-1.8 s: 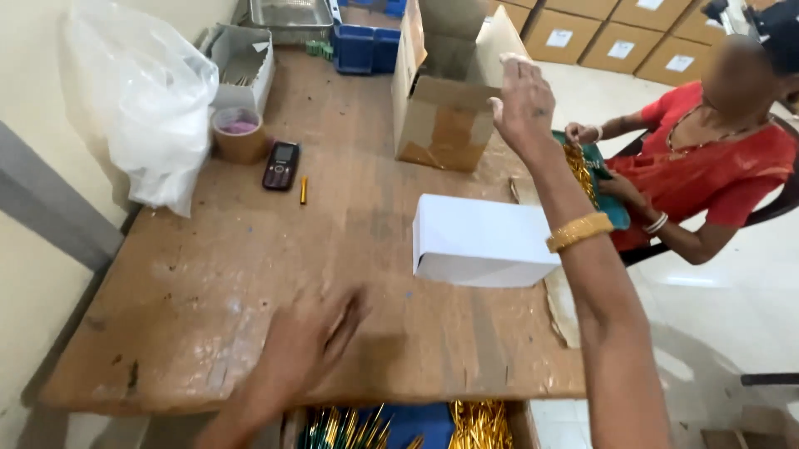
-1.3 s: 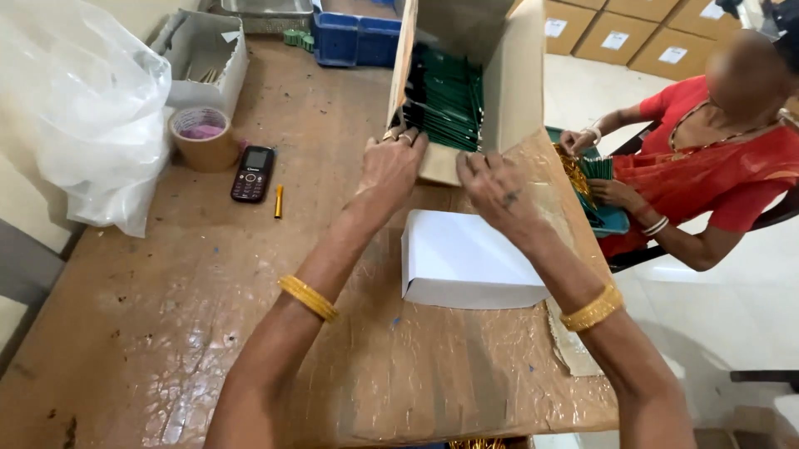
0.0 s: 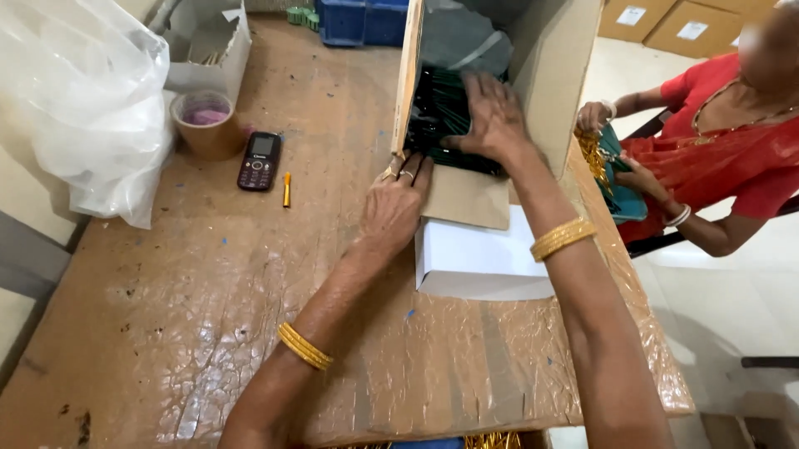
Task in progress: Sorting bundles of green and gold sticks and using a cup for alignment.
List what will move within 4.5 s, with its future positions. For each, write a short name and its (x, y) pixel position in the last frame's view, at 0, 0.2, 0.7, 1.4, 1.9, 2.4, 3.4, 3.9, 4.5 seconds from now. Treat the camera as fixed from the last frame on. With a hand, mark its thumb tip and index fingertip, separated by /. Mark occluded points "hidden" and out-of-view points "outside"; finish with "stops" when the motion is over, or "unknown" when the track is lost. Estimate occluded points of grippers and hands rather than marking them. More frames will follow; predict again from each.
open brown cardboard box: (493, 100) (489, 99) (486, 100) (486, 104) (486, 108) (487, 102) (477, 98) (501, 182) (501, 182)
bundle of green sticks: hidden hidden hidden hidden hidden hidden (561, 54) (484, 375) (477, 425)
crumpled white sheet: (464, 42) (464, 42) (451, 60) (411, 91) (413, 148) (441, 107) (441, 107) hidden hidden
left hand: (410, 192)/(424, 156) (414, 201)/(423, 157) (412, 196)/(425, 160) (413, 197)/(423, 159) (416, 200)/(426, 164) (416, 203)/(425, 162) (432, 134)/(450, 114) (492, 430)/(486, 347) outside/(500, 422)
right hand: (444, 144)/(465, 72) (439, 158)/(460, 115) (442, 104)/(451, 94) (455, 99)/(448, 81) (457, 137)/(465, 118) (461, 93)/(458, 55) (606, 7)/(584, 18) (463, 407)/(457, 351) outside/(431, 393)

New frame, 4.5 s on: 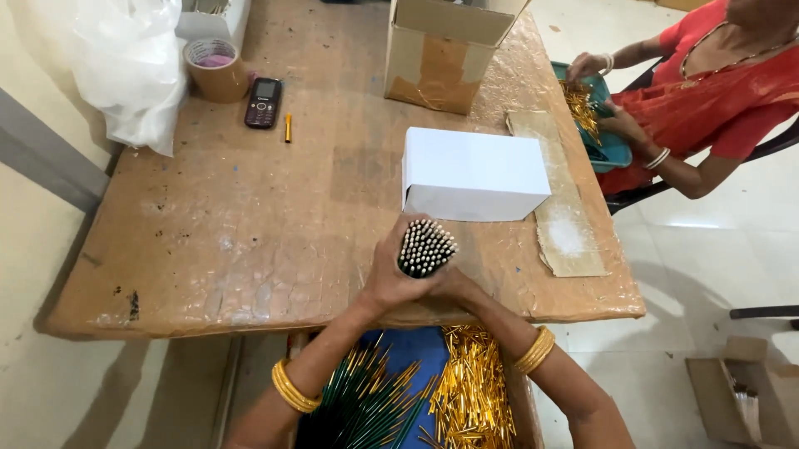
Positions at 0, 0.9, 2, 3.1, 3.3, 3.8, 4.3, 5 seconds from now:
white paper box cover: (473, 175) (473, 175) (473, 175) (430, 107) (361, 87) (334, 74) (344, 79) (376, 94)
bundle of green sticks: (426, 249) (452, 334) (484, 243) (535, 184) (528, 136) (488, 118) (486, 123) (491, 115)
left hand: (448, 274)/(435, 227) (442, 324)/(478, 309) (492, 267)/(483, 233) (369, 129)/(363, 122) (315, 111)/(333, 110) (313, 95)/(333, 103) (330, 99)/(340, 106) (344, 103)/(356, 123)
right hand: (399, 280)/(397, 244) (426, 382)/(425, 378) (454, 235)/(474, 219) (549, 157)/(562, 149) (531, 113)/(551, 102) (477, 104)/(489, 97) (469, 111)/(482, 107) (482, 98)/(493, 92)

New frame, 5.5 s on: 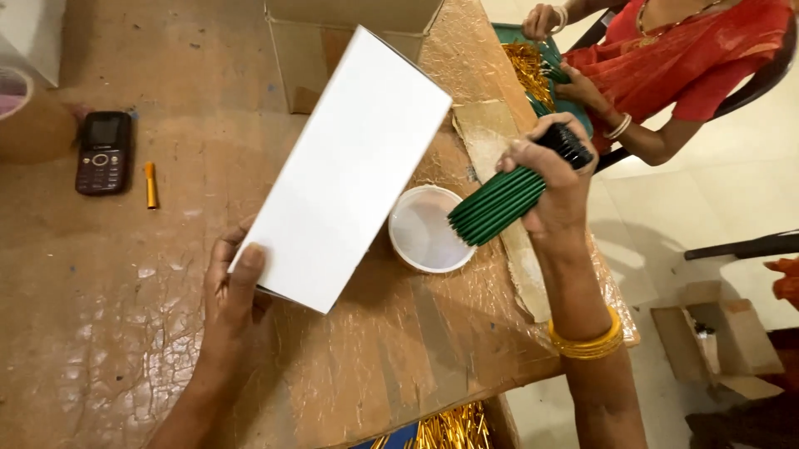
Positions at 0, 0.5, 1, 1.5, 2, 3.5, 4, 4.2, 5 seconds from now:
white paper box cover: (341, 171) (435, 223) (418, 216) (401, 226) stops
bundle of green sticks: (518, 187) (585, 223) (586, 216) (643, 325) outside outside outside outside outside
smaller bundle of green sticks: hidden hidden hidden hidden hidden outside (321, 393) (310, 360) (308, 359)
left hand: (253, 246)/(261, 227) (419, 297)/(370, 224) (410, 289)/(368, 227) (490, 440)/(496, 408) outside outside outside outside outside
right hand: (523, 146)/(539, 133) (581, 192)/(599, 186) (580, 186)/(598, 187) (671, 305)/(690, 301) outside outside (322, 431)/(305, 409) outside/(269, 360) (425, 357)/(385, 316)

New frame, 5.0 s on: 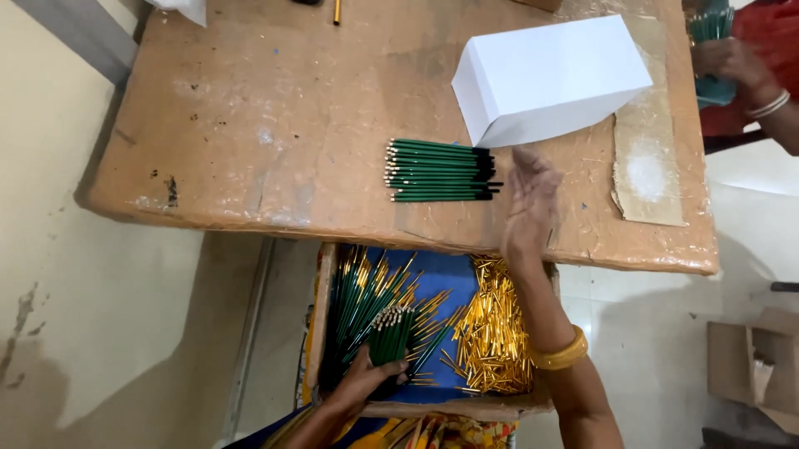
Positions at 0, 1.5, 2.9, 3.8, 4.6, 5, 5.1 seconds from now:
bundle of green sticks: (391, 337) (389, 327) (383, 351) (387, 328) (378, 351) (393, 333) (399, 332)
left hand: (404, 362)/(399, 350) (413, 350)/(410, 342) (402, 364)/(395, 350) (414, 350)/(415, 343) (398, 369)/(393, 366) (419, 355)/(418, 346) (425, 353)/(424, 348)
right hand: (557, 177)/(522, 152) (476, 289)/(472, 288) (460, 290)/(463, 291) (459, 308)/(457, 307) (492, 281)/(491, 274) (490, 287)/(490, 284) (481, 300)/(476, 300)

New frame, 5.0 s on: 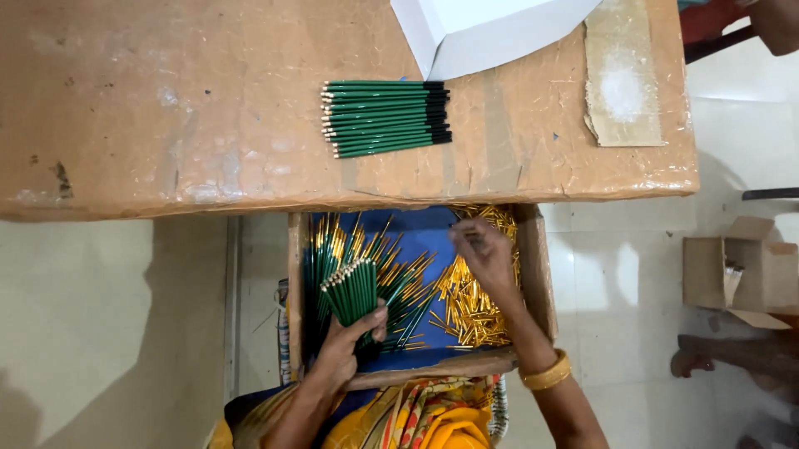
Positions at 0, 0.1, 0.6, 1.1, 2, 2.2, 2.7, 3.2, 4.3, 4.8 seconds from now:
bundle of green sticks: (352, 296) (358, 294) (379, 315) (348, 304) (353, 316) (350, 309) (352, 297) (360, 320) (358, 301) (350, 319)
left hand: (381, 315)/(381, 306) (387, 313)/(387, 308) (389, 324)/(380, 313) (375, 323)/(372, 318) (371, 329)/(363, 322) (371, 325)/(366, 324) (384, 314)/(385, 309) (367, 332)/(354, 313) (392, 320)/(391, 315) (365, 332)/(353, 323)
right hand: (453, 236)/(454, 232) (443, 251)/(439, 251) (422, 270)/(421, 279) (434, 241)/(436, 232) (460, 233)/(463, 238) (448, 226)/(453, 216) (422, 264)/(422, 266) (450, 236)/(453, 239) (429, 268)/(428, 274) (443, 240)/(440, 235)

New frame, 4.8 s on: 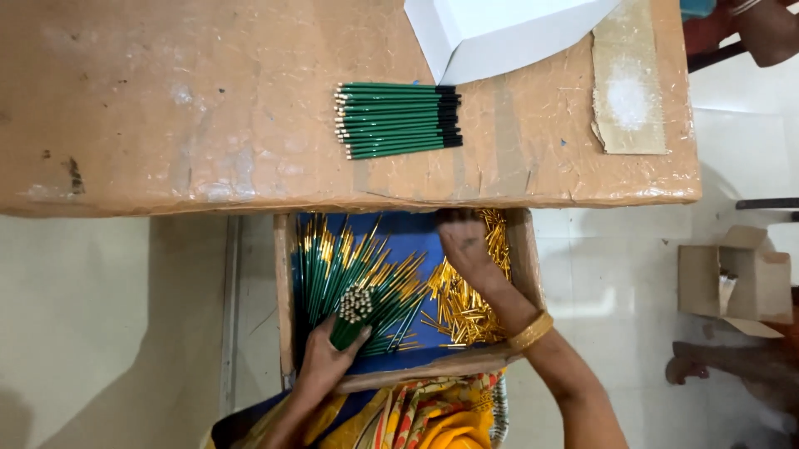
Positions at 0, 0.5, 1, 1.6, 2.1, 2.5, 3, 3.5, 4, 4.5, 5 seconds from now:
bundle of green sticks: (352, 318) (346, 298) (376, 327) (336, 299) (355, 298) (353, 318) (350, 301) (372, 323) (392, 321) (345, 310) (356, 305)
left hand: (367, 330)/(354, 322) (374, 315)/(377, 307) (371, 333)/(367, 314) (366, 314)/(365, 307) (386, 312)/(385, 310) (364, 329)/(355, 313) (378, 316)/(379, 310) (365, 326)/(362, 306) (398, 334)/(393, 320) (365, 322)/(357, 316) (385, 317)/(383, 314)
right hand: (444, 241)/(441, 236) (420, 255)/(418, 258) (410, 267)/(411, 275) (438, 225)/(438, 213) (417, 269)/(417, 273) (423, 241)/(429, 237) (416, 265)/(413, 266) (423, 284)/(431, 282) (424, 261)/(429, 252) (438, 233)/(435, 228) (424, 268)/(424, 274)

